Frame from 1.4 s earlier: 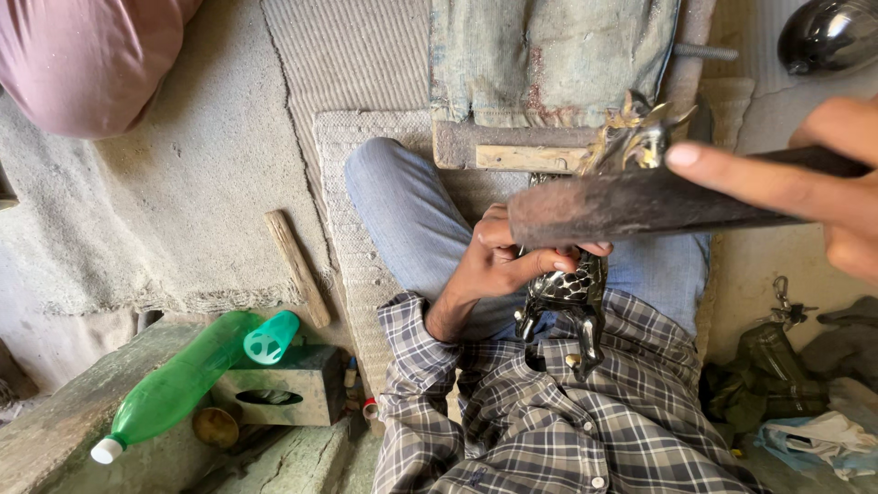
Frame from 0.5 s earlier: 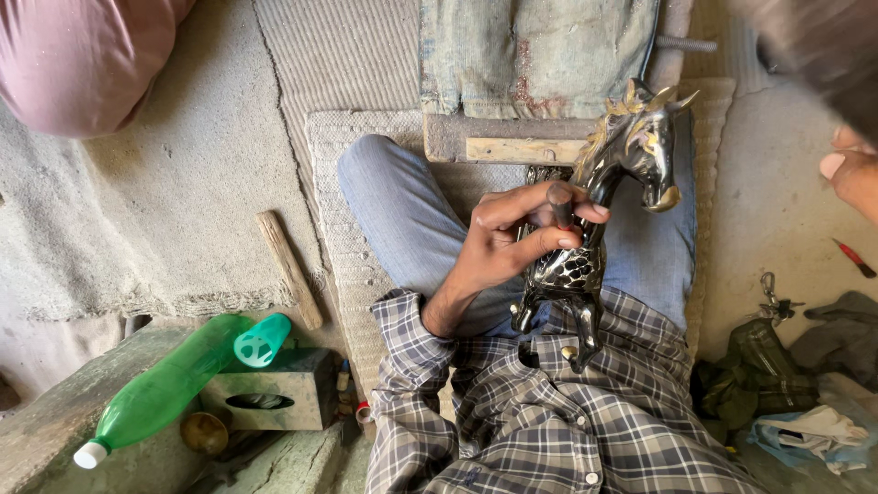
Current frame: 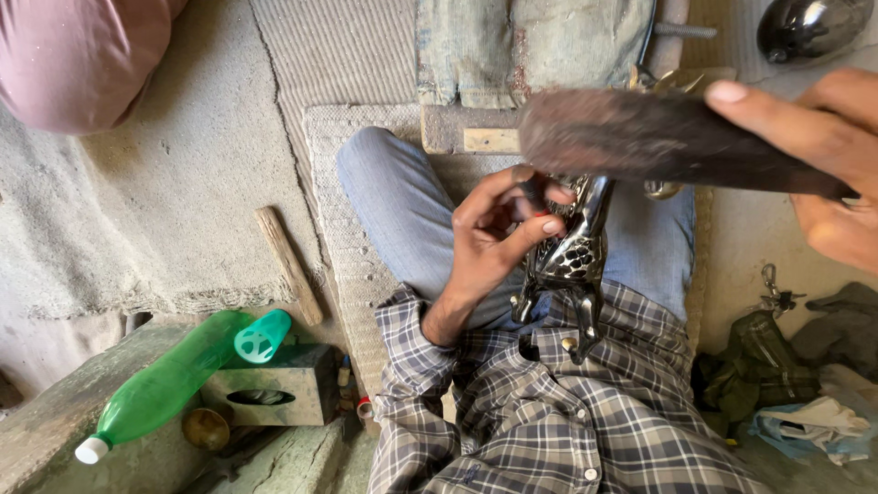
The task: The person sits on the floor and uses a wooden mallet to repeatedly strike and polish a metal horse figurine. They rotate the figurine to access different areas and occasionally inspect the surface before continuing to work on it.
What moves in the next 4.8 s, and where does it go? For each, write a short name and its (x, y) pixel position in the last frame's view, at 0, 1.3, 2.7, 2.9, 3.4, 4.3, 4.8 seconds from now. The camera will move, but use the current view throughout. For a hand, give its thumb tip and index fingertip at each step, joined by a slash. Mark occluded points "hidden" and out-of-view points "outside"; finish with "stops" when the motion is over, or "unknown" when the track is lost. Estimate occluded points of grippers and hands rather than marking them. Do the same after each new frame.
dark wooden mallet: (686, 141) (669, 181) (532, 223) (554, 222) (517, 215) (560, 214) (543, 176)
metal horse figurine: (579, 226) (540, 210) (562, 180) (566, 183) (566, 138) (556, 177) (553, 235)
small metal chisel with red band: (535, 203) (476, 238) hidden hidden hidden hidden (516, 236)
left hand: (555, 226)/(546, 182) (499, 246)/(453, 220) (485, 300)/(495, 231) (456, 269)/(527, 227) (542, 261)/(497, 252) (535, 267)/(513, 252) (522, 246)/(500, 222)
right hand: (785, 163)/(718, 115) (738, 221)/(708, 143) (630, 212)/(479, 245) (646, 220)/(509, 227) (643, 200)/(491, 201) (667, 182)/(504, 198) (708, 151)/(543, 164)

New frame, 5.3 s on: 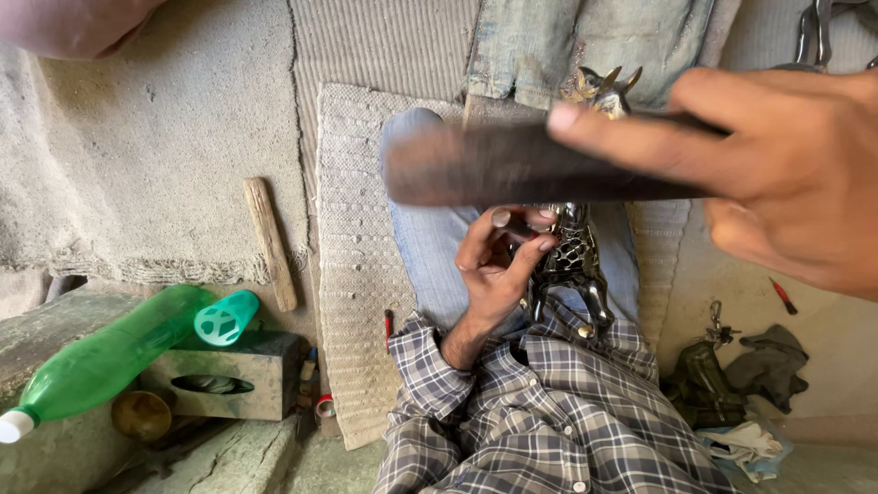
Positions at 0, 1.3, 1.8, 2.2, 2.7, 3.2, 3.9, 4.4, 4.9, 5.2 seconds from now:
dark wooden mallet: (576, 162) (611, 269) (613, 245) (620, 237) (624, 235) (636, 219) (636, 242) (641, 238) (642, 225) (651, 222)
metal horse figurine: (571, 231) (552, 192) (554, 183) (560, 178) (560, 181) (564, 156) (559, 185) (560, 185) (562, 183) (564, 168)
left hand: (544, 243)/(511, 211) (528, 259)/(528, 227) (529, 273)/(496, 221) (537, 263)/(509, 231) (537, 260)/(536, 241) (538, 260)/(524, 234) (541, 254)/(540, 244) (536, 265)/(533, 222) (544, 267)/(554, 251) (546, 265)/(556, 255)
right hand: (723, 167)/(577, 143) (705, 231)/(617, 258) (707, 231)/(610, 240) (729, 229)/(621, 223) (731, 221)/(626, 218) (739, 226)/(640, 200) (748, 237)/(662, 215) (748, 235)/(647, 208) (755, 223)/(651, 200) (769, 233)/(651, 202)

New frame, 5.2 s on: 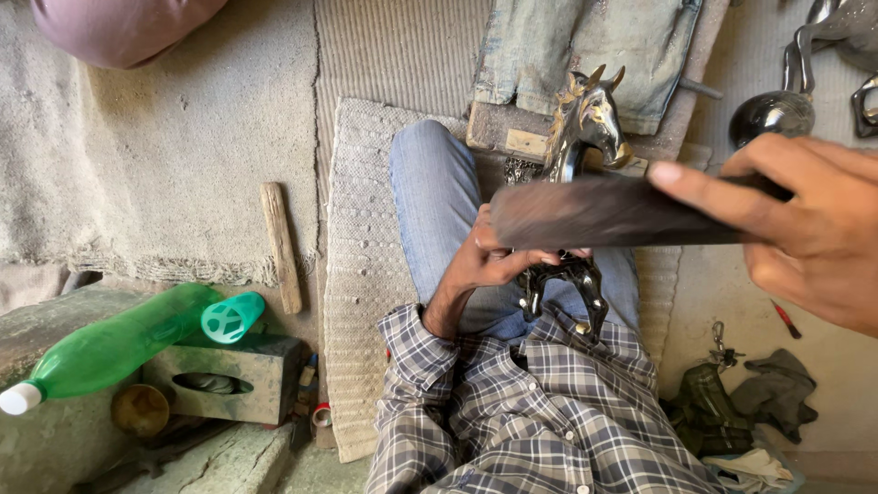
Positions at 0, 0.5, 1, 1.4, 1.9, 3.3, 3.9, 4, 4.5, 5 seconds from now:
dark wooden mallet: (645, 213) (656, 208) (650, 208) (759, 265) (790, 293) (674, 250) (713, 247) (710, 232) (717, 223) (724, 227)
metal horse figurine: (564, 167) (563, 173) (563, 168) (562, 225) (570, 189) (532, 163) (528, 167) (527, 165) stops
small metal chisel with red band: hidden hidden hidden (551, 200) (605, 254) (569, 246) (568, 234) stops
left hand: (546, 261)/(556, 251) (549, 254)/(559, 248) (558, 252)/(566, 230) (557, 231)/(566, 183) (583, 266)/(625, 244) (552, 256)/(593, 229) (547, 249)/(578, 217) (547, 248)/(578, 216) (546, 246)/(575, 214) (542, 238)/(571, 214)
right hand: (757, 224)/(643, 190) (764, 209)/(665, 170) (760, 216)/(665, 175) (665, 272)/(749, 233) (714, 310)/(790, 281) (717, 282)/(729, 249) (732, 280)/(720, 251) (739, 277)/(733, 257) (750, 267)/(737, 222) (749, 276)/(736, 228)

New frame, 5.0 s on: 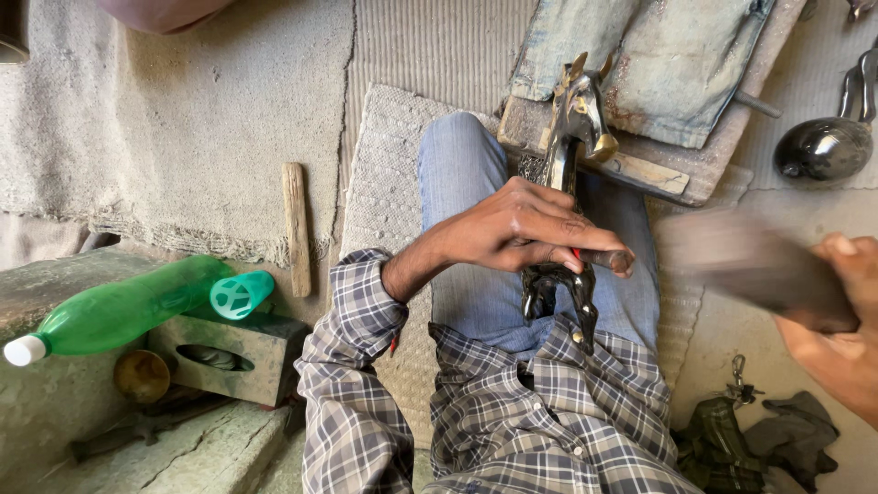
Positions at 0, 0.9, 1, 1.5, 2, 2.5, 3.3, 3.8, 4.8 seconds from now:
dark wooden mallet: (761, 268) (748, 226) (738, 220) (538, 282) (658, 318) (661, 327) (710, 334) (737, 291) (745, 303)
metal horse figurine: (558, 178) (545, 215) (532, 210) (518, 193) (631, 247) (631, 250) (631, 250) (665, 250) (629, 219)
small metal chisel with red band: (598, 258) (555, 224) (534, 214) (443, 188) (582, 218) (534, 173) (468, 111) (647, 283) (642, 279)
low wooden workbench with denim cover: (645, 85) (645, 85) (645, 85) (645, 85) (645, 85) (652, 83) (631, 128) stops
left hand: (570, 261)/(604, 241) (557, 243)/(574, 204) (540, 241)/(541, 195) (471, 212)/(436, 164) (586, 221)/(576, 165) (564, 8)/(551, 19) (484, 115)/(487, 95) (653, 298)/(661, 280) (613, 298)/(638, 289)
right hand: (782, 322)/(775, 272) (749, 281)/(788, 214) (738, 267)/(783, 202) (538, 356)/(541, 295) (609, 361)/(623, 329) (611, 363)/(628, 335) (657, 362)/(665, 341) (668, 336)/(684, 324) (787, 335)/(837, 317)

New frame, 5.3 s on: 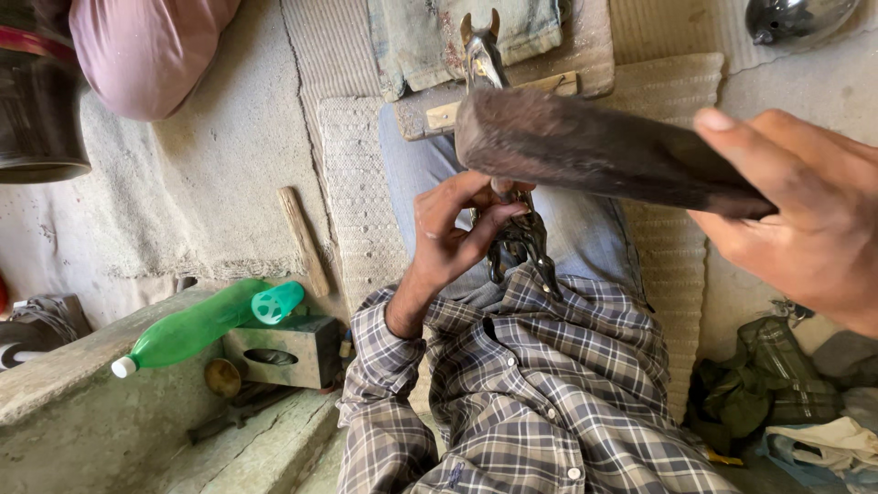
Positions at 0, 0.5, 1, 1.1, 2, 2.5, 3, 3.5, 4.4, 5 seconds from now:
dark wooden mallet: (617, 154) (583, 167) (585, 157) (584, 168) (604, 146) (639, 98) (593, 154) (582, 174) (583, 158) (616, 160)
metal horse figurine: (510, 203) (506, 217) (511, 218) (510, 220) (515, 202) (501, 166) (514, 197) (498, 145) (492, 128) (516, 181)
left hand: (515, 209)/(501, 171) (516, 212)/(511, 192) (514, 214)/(511, 196) (514, 215)/(511, 200) (516, 206)/(500, 181) (526, 199)/(517, 172) (517, 200)/(512, 178) (508, 214)/(494, 201) (503, 218)/(493, 199) (522, 213)/(521, 184)
right hand: (693, 197)/(710, 123) (685, 184)/(623, 128) (690, 183)/(625, 123) (691, 184)/(631, 122) (689, 180)/(642, 112) (703, 166)/(698, 80) (692, 160)/(627, 127) (685, 150)/(615, 139) (686, 153)/(621, 131) (689, 197)/(664, 137)

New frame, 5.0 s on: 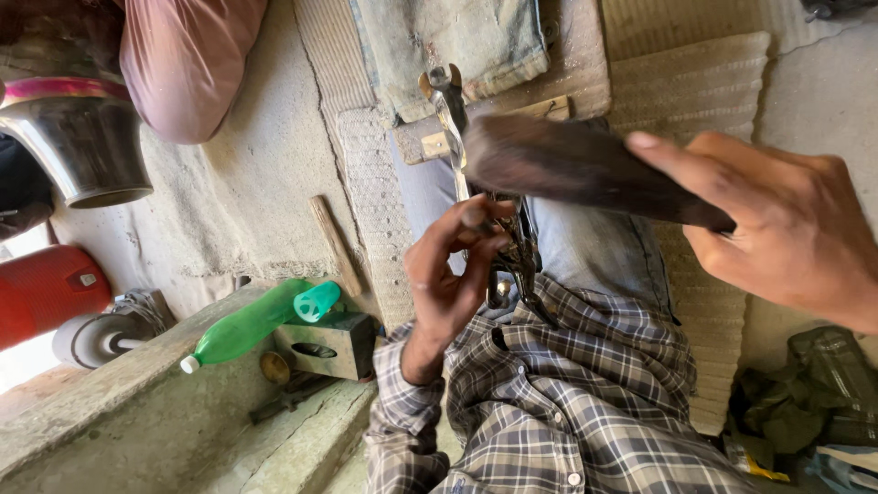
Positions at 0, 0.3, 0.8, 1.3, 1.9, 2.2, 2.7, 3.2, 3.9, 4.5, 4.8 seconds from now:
dark wooden mallet: (604, 170) (655, 195) (756, 189) (640, 208) (640, 209) (706, 169) (666, 175) (703, 143) (619, 181) (622, 176) (678, 138)
metal horse figurine: (487, 203) (488, 192) (490, 190) (490, 187) (490, 189) (487, 187) (487, 178) (490, 178) (483, 182) stops
small metal chisel with red band: (483, 224) (536, 223) (552, 229) (539, 221) (537, 226) (548, 216) (501, 205) (536, 206) (514, 210) (517, 206) (525, 201)
left hand: (499, 232)/(489, 207) (526, 238)/(541, 205) (525, 239)/(556, 210) (535, 240)/(551, 196) (533, 242)/(552, 198) (532, 241)/(551, 200) (512, 219)/(511, 187) (524, 230)/(536, 184) (520, 220)/(517, 182) (520, 221)/(521, 171) (520, 222)/(524, 175)
right hand: (693, 205)/(648, 149) (693, 230)/(718, 175) (682, 255)/(713, 206) (690, 247)/(711, 190) (704, 243)/(694, 185) (699, 247)/(696, 180) (693, 233)/(708, 158) (691, 221)/(702, 168) (697, 212)/(675, 146) (701, 211)/(672, 139) (704, 213)/(690, 133)

